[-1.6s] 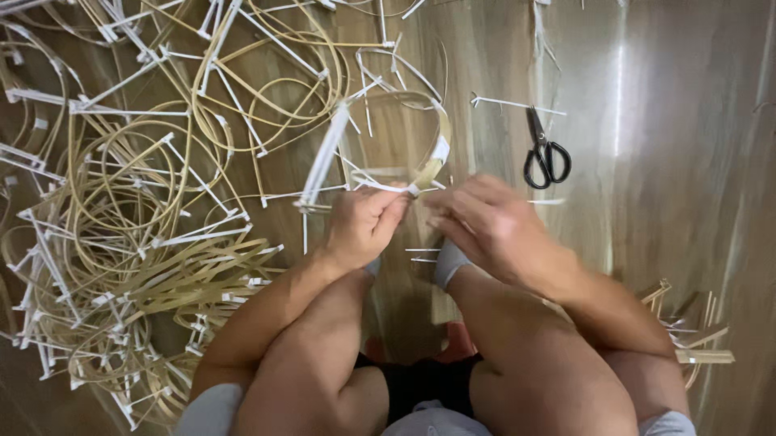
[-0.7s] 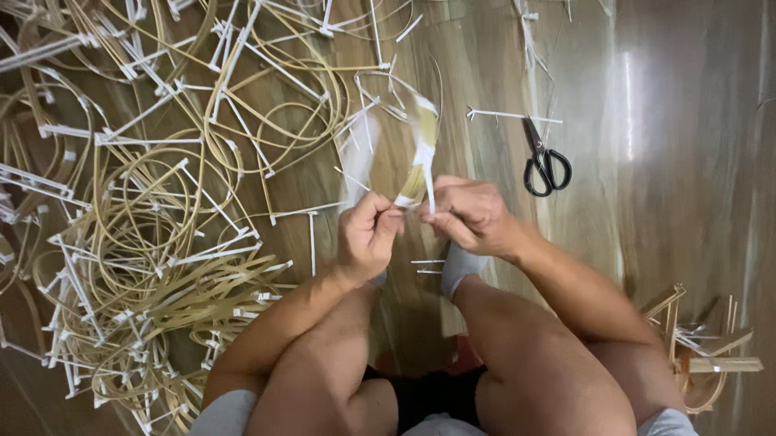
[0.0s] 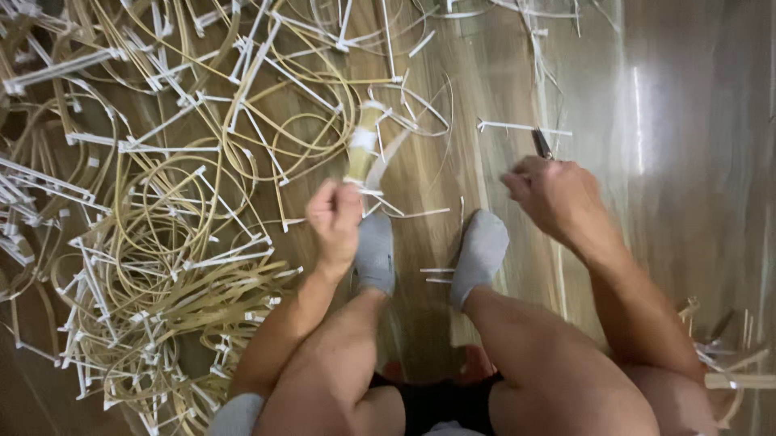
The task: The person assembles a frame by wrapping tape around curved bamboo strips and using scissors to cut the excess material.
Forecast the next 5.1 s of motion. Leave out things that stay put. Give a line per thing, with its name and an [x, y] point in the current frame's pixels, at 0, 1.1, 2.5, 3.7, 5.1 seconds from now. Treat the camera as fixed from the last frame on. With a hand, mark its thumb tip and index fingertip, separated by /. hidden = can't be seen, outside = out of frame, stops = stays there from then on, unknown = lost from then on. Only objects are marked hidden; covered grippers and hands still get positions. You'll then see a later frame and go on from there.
taped curved bamboo frame: [366, 145] [468, 213] [432, 175] [396, 207] [358, 257]
long white tape strip: hidden [407, 193] [443, 191] [401, 183] [428, 203]
left hand: [346, 182]/[349, 203] [434, 238]/[445, 246] [408, 211]/[410, 218] [356, 164]/[355, 160] [416, 199]/[427, 174]
right hand: [512, 181]/[525, 180] [406, 174]/[404, 161] [438, 222]/[451, 226] [450, 204]/[444, 164] [429, 199]/[415, 201]

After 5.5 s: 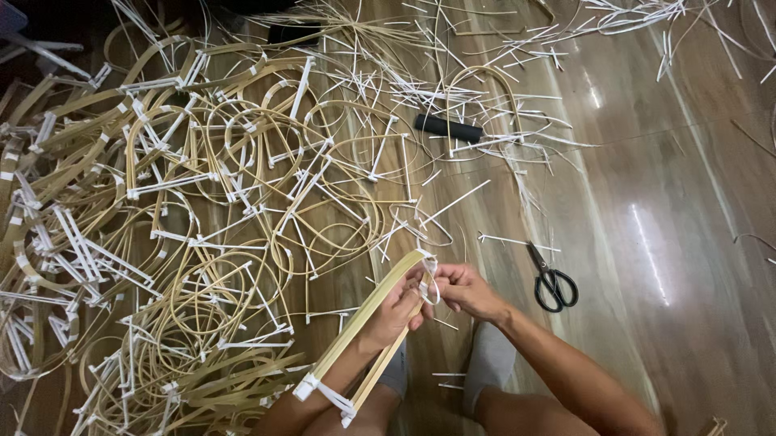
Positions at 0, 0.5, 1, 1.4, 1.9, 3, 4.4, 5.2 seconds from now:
taped curved bamboo frame: [370, 333] [357, 329] [359, 330] [357, 328] [355, 326] [348, 329] [330, 326] [332, 332]
long white tape strip: [432, 291] [413, 285] [424, 291] [392, 284] [342, 286] [337, 307] [387, 299] [393, 303]
left hand: [420, 287]/[430, 266] [415, 293]/[420, 281] [424, 303]/[430, 297] [397, 287]/[399, 285] [205, 266]/[208, 264] [103, 313]/[107, 308] [379, 316]/[381, 306] [395, 314]/[394, 311]
right hand: [431, 285]/[425, 289] [433, 289]/[424, 291] [434, 290]/[423, 290] [434, 288]/[424, 288] [430, 289]/[419, 289] [425, 292]/[415, 294] [418, 296]/[409, 292] [418, 302]/[410, 299]

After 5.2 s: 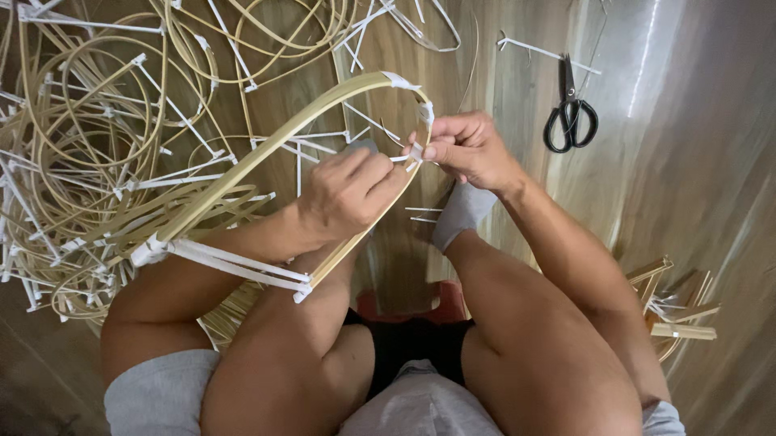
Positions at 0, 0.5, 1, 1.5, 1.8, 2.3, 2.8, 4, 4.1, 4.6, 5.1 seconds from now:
taped curved bamboo frame: [301, 188] [299, 187] [299, 179] [304, 185] [308, 188] [307, 188] [308, 192] [363, 230] [351, 210] [335, 189] [358, 196]
long white tape strip: [395, 159] [294, 126] [292, 98] [315, 161] [308, 169] [315, 164] [392, 200] [352, 58] [338, 48] [394, 102] [381, 74]
left hand: [398, 176]/[396, 172] [404, 176]/[414, 157] [415, 168]/[419, 157] [439, 136]/[424, 132] [437, 133]/[423, 127] [425, 131]/[418, 127] [421, 145]/[422, 134] outside outside [411, 125]/[412, 110] [415, 120]/[409, 121]
right hand: [425, 149]/[413, 142] [430, 154]/[418, 147] [431, 153]/[422, 142] [436, 149]/[424, 143] [436, 150]/[424, 143] [436, 152]/[424, 141] [436, 158]/[425, 149] [432, 145]/[420, 141] [426, 143]/[411, 137] [420, 139]/[406, 129] [406, 148]/[398, 150]

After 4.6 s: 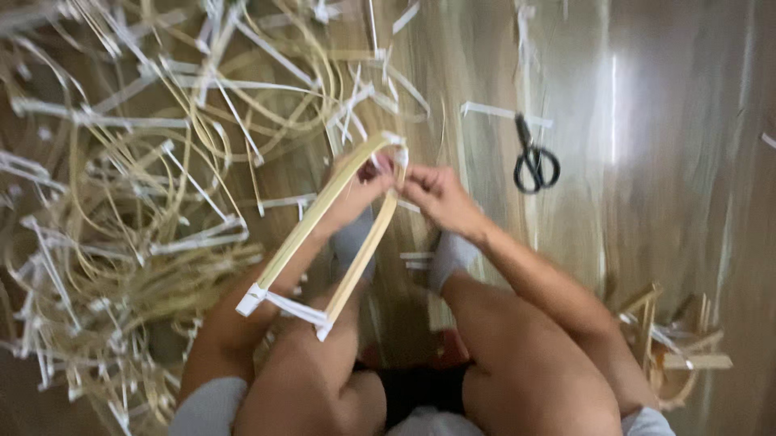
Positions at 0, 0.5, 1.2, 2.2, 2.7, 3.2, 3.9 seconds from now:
taped curved bamboo frame: [333, 236] [354, 240] [383, 199] [365, 140] [354, 143] [339, 116] [339, 119]
black scissors: [532, 159] [532, 159] [532, 159] [524, 169] [496, 163] [404, 236] [406, 234]
long white tape strip: [376, 161] [363, 139] hidden [384, 115] hidden hidden hidden
left hand: [392, 177]/[392, 165] [395, 173]/[391, 174] [353, 147]/[372, 158] [342, 156]/[350, 146] [352, 163]/[345, 155] [351, 160]/[336, 134] [356, 173]/[345, 149]
right hand: [400, 187]/[389, 181] [390, 195]/[384, 199] [414, 161]/[412, 137] [523, 184]/[537, 180] [489, 177]/[497, 171] [396, 261]/[400, 257] [394, 243]/[401, 253]

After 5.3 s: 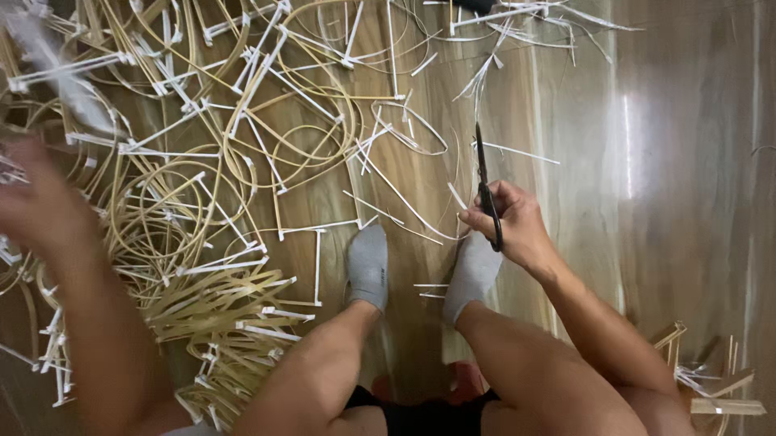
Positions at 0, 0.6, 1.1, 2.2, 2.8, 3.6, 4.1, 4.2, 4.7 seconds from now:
black scissors: [486, 196] [491, 191] [491, 188] [528, 156] [526, 179] [531, 195] [532, 190] stops
long white tape strip: [395, 195] [395, 195] [395, 195] [409, 217] [379, 229] stops
pair of bamboo arches with white crossbars: hidden hidden hidden hidden hidden [308, 124] [328, 171] [334, 172] [363, 184]
bamboo arch with white crossbar: hidden hidden hidden hidden hidden [260, 120] [278, 147] [288, 148] [322, 158]
left hand: outside/[16, 138] [368, 333]/[353, 334] [362, 319]/[342, 317] [337, 259]/[340, 249] [330, 187]/[325, 160] [300, 178]/[295, 170] [325, 191]/[323, 185] [335, 195]/[331, 190] [376, 210]/[364, 206]
right hand: [463, 215]/[478, 209] [473, 207]/[486, 202] [471, 201]/[486, 199] [496, 175]/[506, 176] [512, 188]/[534, 191] [531, 209]/[547, 208] [528, 196]/[540, 192] [517, 193]/[529, 187] [384, 244]/[380, 208]

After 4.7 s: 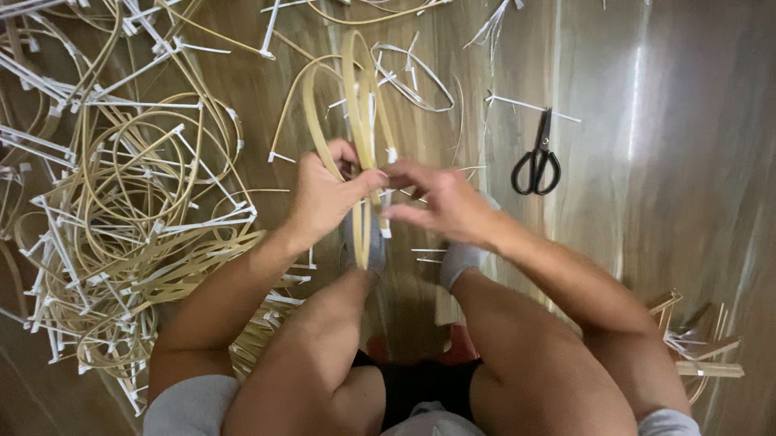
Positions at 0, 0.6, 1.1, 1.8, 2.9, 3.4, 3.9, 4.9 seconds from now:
pair of bamboo arches with white crossbars: [367, 145] [444, 106] [437, 109] [414, 115] [426, 152] [417, 161] [422, 157] [434, 166]
bamboo arch with white crossbar: [321, 115] [199, 108] hidden hidden hidden hidden hidden hidden
left hand: [380, 175]/[368, 171] [241, 157]/[214, 128] [372, 191]/[374, 157] [392, 143]/[402, 145] [400, 152]/[392, 167] [395, 161]/[389, 170] [408, 164]/[400, 169] [421, 176]/[415, 183]
right hand: [389, 212]/[386, 173] [441, 153]/[435, 144] [426, 189]/[419, 183] [433, 183]/[431, 156] [458, 163]/[452, 144] [455, 164]/[445, 162] [448, 167]/[439, 156] [455, 184]/[441, 162]

